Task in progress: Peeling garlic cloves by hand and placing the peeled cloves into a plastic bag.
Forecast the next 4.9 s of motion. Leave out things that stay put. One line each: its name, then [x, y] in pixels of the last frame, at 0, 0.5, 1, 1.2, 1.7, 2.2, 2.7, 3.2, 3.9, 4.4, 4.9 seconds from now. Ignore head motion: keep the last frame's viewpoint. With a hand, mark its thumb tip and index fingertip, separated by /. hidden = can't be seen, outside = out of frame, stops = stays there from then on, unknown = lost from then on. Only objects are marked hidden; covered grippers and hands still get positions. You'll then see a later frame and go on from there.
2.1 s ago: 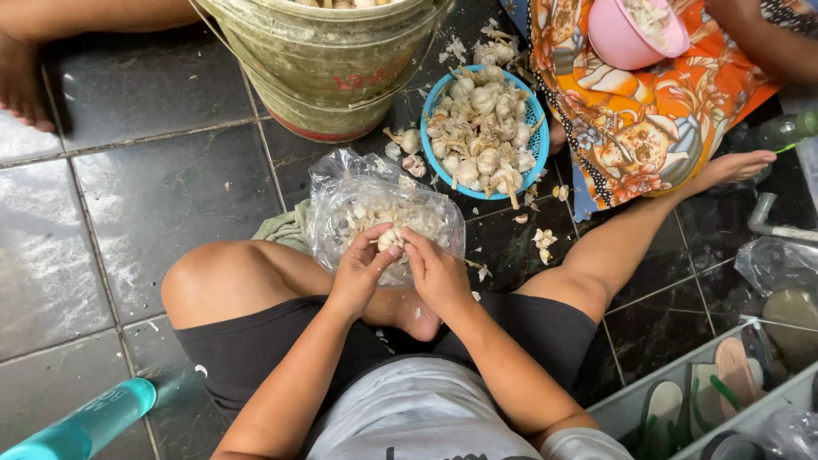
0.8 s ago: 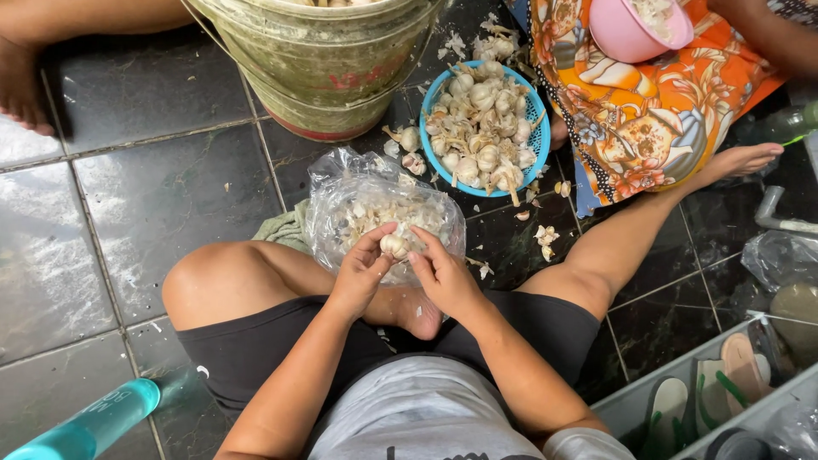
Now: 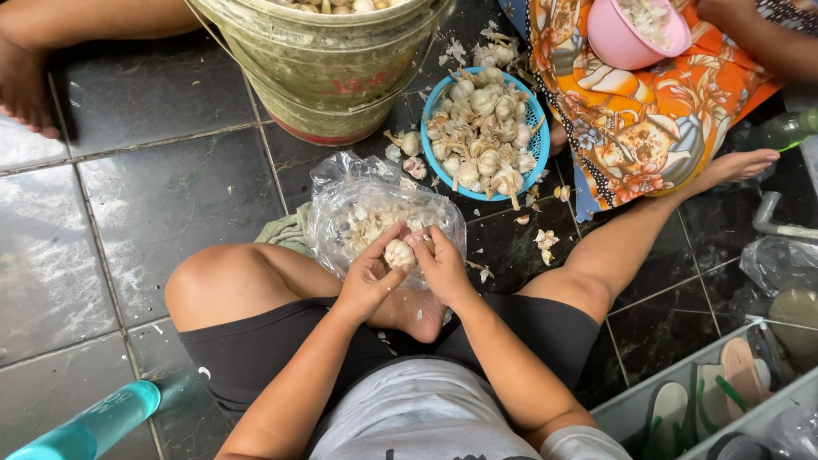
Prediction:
left hand: [410, 271]/[399, 226] [402, 263]/[383, 215] [399, 262]/[378, 216] [398, 261]/[378, 216] [397, 262]/[381, 216] [401, 266]/[385, 218] [404, 268]/[379, 217] [401, 268]/[384, 220] [399, 272]/[401, 242] [400, 265]/[393, 238] [395, 268]/[395, 231]
right hand: [411, 242]/[410, 241] [419, 233]/[414, 225] [417, 253]/[405, 239] [418, 256]/[406, 237] [422, 248]/[413, 230] [413, 259]/[403, 230] [428, 241]/[413, 225] [422, 245]/[410, 237] [410, 244]/[418, 242] [408, 242]/[413, 243] [410, 232]/[422, 227]

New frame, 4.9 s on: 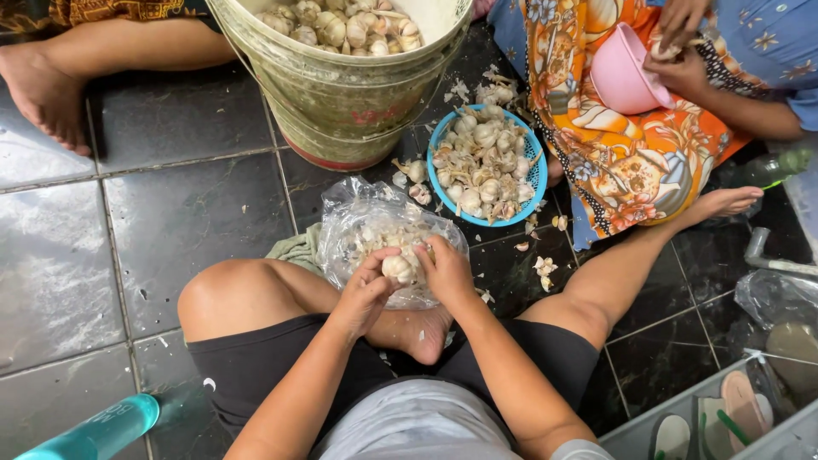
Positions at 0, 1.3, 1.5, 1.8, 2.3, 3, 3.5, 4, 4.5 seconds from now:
white garlic bulb: [400, 268] [399, 258] [372, 246] [370, 244] [349, 14] hidden hidden hidden hidden
white garlic bulb: hidden hidden hidden hidden hidden hidden [423, 216] [391, 249] [392, 250]
left hand: [398, 283]/[398, 248] [388, 262]/[394, 237] [362, 247]/[371, 233] [363, 247]/[364, 234] [355, 29]/outside [422, 273]/[426, 263] [383, 247]/[390, 232] [381, 251]/[388, 225] [385, 260]/[386, 224]
right hand: [412, 250]/[424, 246] [425, 254]/[414, 234] [429, 251]/[421, 221] [412, 278]/[409, 252] [495, 190]/[503, 178] [473, 144]/[481, 124] [423, 233]/[420, 202] [414, 259]/[412, 247] [398, 253]/[404, 250]

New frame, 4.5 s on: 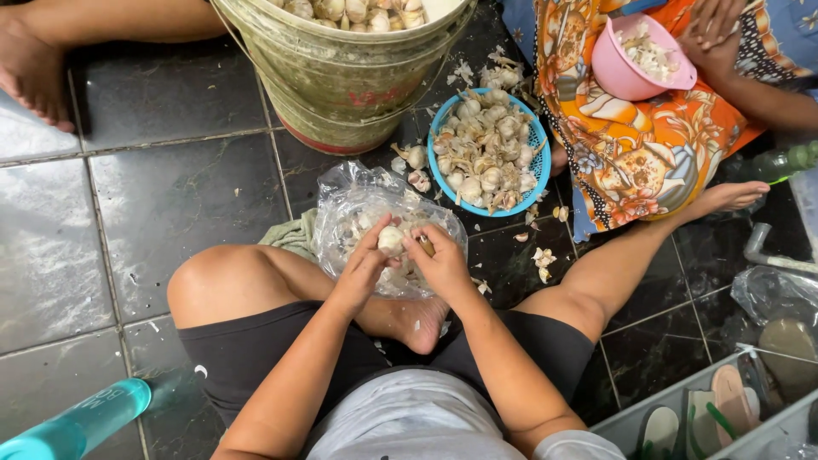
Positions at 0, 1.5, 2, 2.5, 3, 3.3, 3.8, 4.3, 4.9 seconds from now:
white garlic bulb: [392, 240] [377, 259] [391, 239] [390, 243] [394, 247] [398, 249] [394, 248] [396, 252] [392, 255]
left hand: [386, 250]/[388, 213] [369, 247]/[387, 245] [385, 246]/[385, 217] [392, 249]/[376, 243] [387, 244]/[375, 244] [386, 244]/[378, 246] [388, 248]/[377, 249] [379, 251]/[393, 225] [395, 267]/[391, 232]
right hand: [399, 243]/[405, 240] [428, 221]/[431, 222] [408, 247]/[404, 229] [406, 254]/[404, 236] [403, 250]/[411, 237] [412, 244]/[413, 246] [403, 256]/[409, 243] [401, 265]/[407, 246] [412, 270]/[408, 244]

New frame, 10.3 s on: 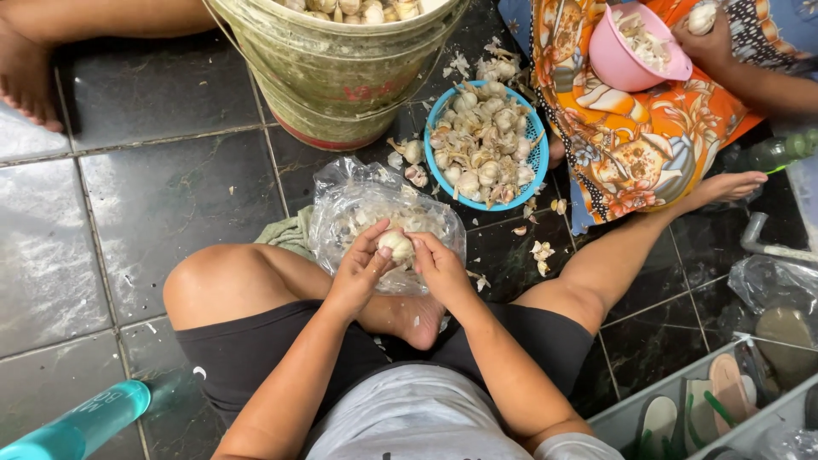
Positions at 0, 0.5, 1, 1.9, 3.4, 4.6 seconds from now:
left hand: [386, 250]/[384, 220] [385, 246]/[386, 222] [381, 242]/[384, 220] [383, 243]/[381, 218] [401, 260]/[390, 229] [402, 276]/[394, 232]
right hand: [416, 244]/[402, 238] [413, 241]/[411, 218] [408, 242]/[402, 227] [410, 248]/[402, 228] [406, 257]/[399, 236] [419, 255]/[406, 236]

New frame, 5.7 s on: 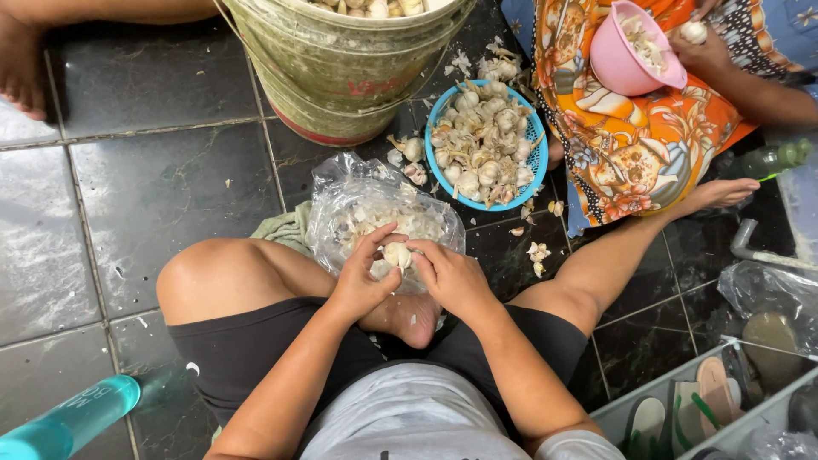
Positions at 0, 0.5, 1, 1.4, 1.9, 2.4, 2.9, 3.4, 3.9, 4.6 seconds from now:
white garlic bulb: [396, 256] [398, 257] [400, 254] [400, 255] [403, 252] [391, 241] [392, 243] [391, 239] stops
left hand: [398, 275]/[393, 224] [397, 276]/[390, 222] [395, 271]/[378, 211] [393, 271]/[387, 216] [396, 269]/[388, 213] [390, 258]/[389, 215] [397, 259]/[389, 211] [392, 253]/[388, 212] [381, 248]/[381, 203] [379, 247]/[387, 212]
right hand: [415, 257]/[408, 245] [414, 258]/[408, 247] [411, 263]/[406, 240] [419, 257]/[407, 248] [416, 251]/[409, 245] [418, 246]/[409, 223] [419, 241]/[406, 222] [419, 240]/[408, 217] [427, 230]/[415, 216] [409, 242]/[397, 227]

